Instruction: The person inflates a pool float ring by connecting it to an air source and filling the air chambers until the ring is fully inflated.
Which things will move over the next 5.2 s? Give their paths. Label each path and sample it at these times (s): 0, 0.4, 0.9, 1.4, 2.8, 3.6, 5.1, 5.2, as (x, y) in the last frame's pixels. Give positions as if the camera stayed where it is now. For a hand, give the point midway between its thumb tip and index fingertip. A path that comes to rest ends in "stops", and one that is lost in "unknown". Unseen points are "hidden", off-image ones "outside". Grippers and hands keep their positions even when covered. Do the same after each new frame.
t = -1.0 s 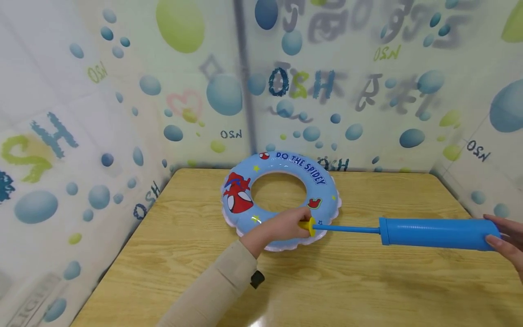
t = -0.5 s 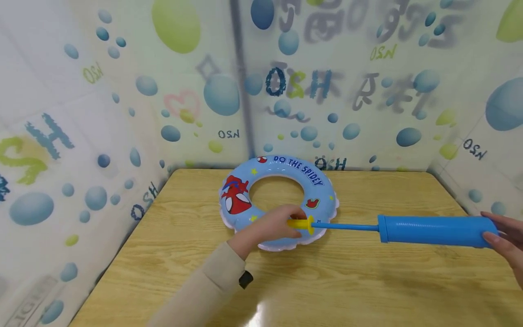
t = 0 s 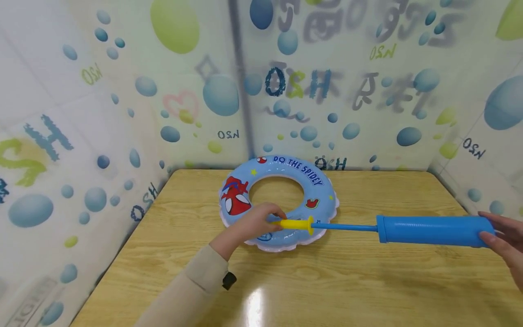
blue Spider-Man swim ring: (279, 202) (279, 201) (279, 201) (282, 202) (289, 206) stops
blue hand pump with yellow nozzle: (407, 230) (395, 228) (359, 224) (352, 225) (365, 227) (365, 233) (366, 248) (366, 249)
left hand: (280, 225) (281, 226) (282, 226) (291, 227) (293, 232) stops
right hand: (480, 220) (458, 220) (409, 218) (397, 220) (407, 222) (380, 236) (341, 251) (340, 253)

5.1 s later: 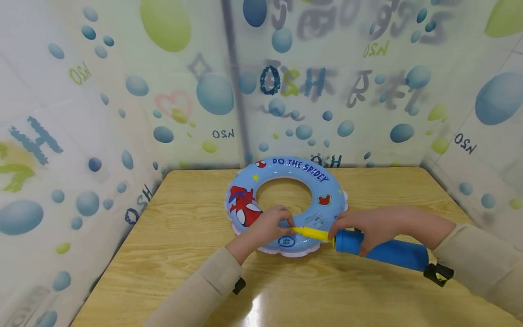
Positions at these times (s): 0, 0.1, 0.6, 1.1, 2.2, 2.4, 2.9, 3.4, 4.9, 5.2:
blue Spider-Man swim ring: (286, 204) (286, 204) (286, 205) (286, 205) (278, 204) (278, 203) (284, 205) (293, 207) stops
blue hand pump with yellow nozzle: (364, 245) (364, 246) (363, 246) (364, 248) (394, 229) (397, 229) (407, 228) (416, 226) (418, 220) (416, 220)
left hand: (290, 232) (290, 233) (290, 233) (290, 233) (281, 229) (279, 228) (283, 228) (292, 230) (289, 227) (286, 227)
right hand: (339, 249) (338, 250) (337, 252) (338, 255) (370, 234) (375, 233) (385, 231) (393, 226) (400, 219) (398, 215)

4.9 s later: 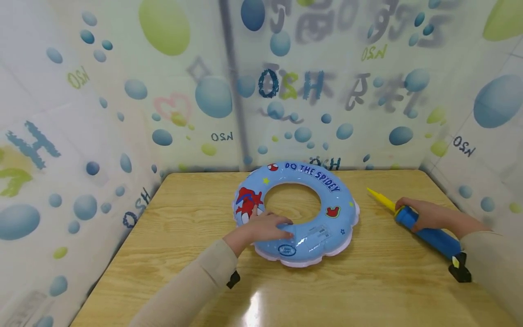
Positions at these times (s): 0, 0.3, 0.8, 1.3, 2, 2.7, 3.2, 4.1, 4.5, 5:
left hand: (288, 230) (285, 231) (284, 231) (284, 230) (284, 230) (291, 236) (294, 243) (296, 242) (299, 244) (300, 244)
right hand: (399, 222) (397, 218) (369, 213) (325, 242) (289, 246) (295, 243) (298, 239) stops

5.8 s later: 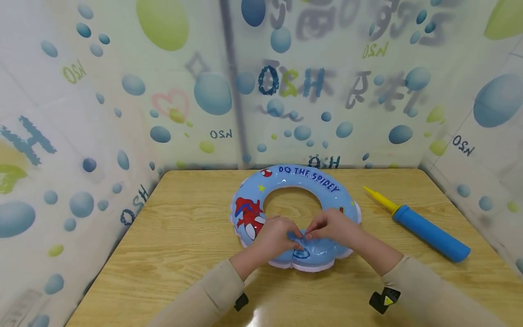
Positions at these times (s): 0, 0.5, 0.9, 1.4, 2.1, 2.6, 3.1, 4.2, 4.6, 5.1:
blue Spider-Man swim ring: (295, 215) (295, 210) (295, 209) (293, 207) (294, 207) (293, 207) (295, 208) (295, 215) (296, 213) (301, 206)
left hand: (300, 243) (304, 236) (304, 232) (304, 225) (303, 223) (303, 222) (301, 222) (263, 221) (263, 221) (267, 213)
right hand: (301, 236) (303, 239) (303, 233) (303, 224) (302, 223) (302, 223) (303, 225) (322, 224) (323, 225) (325, 218)

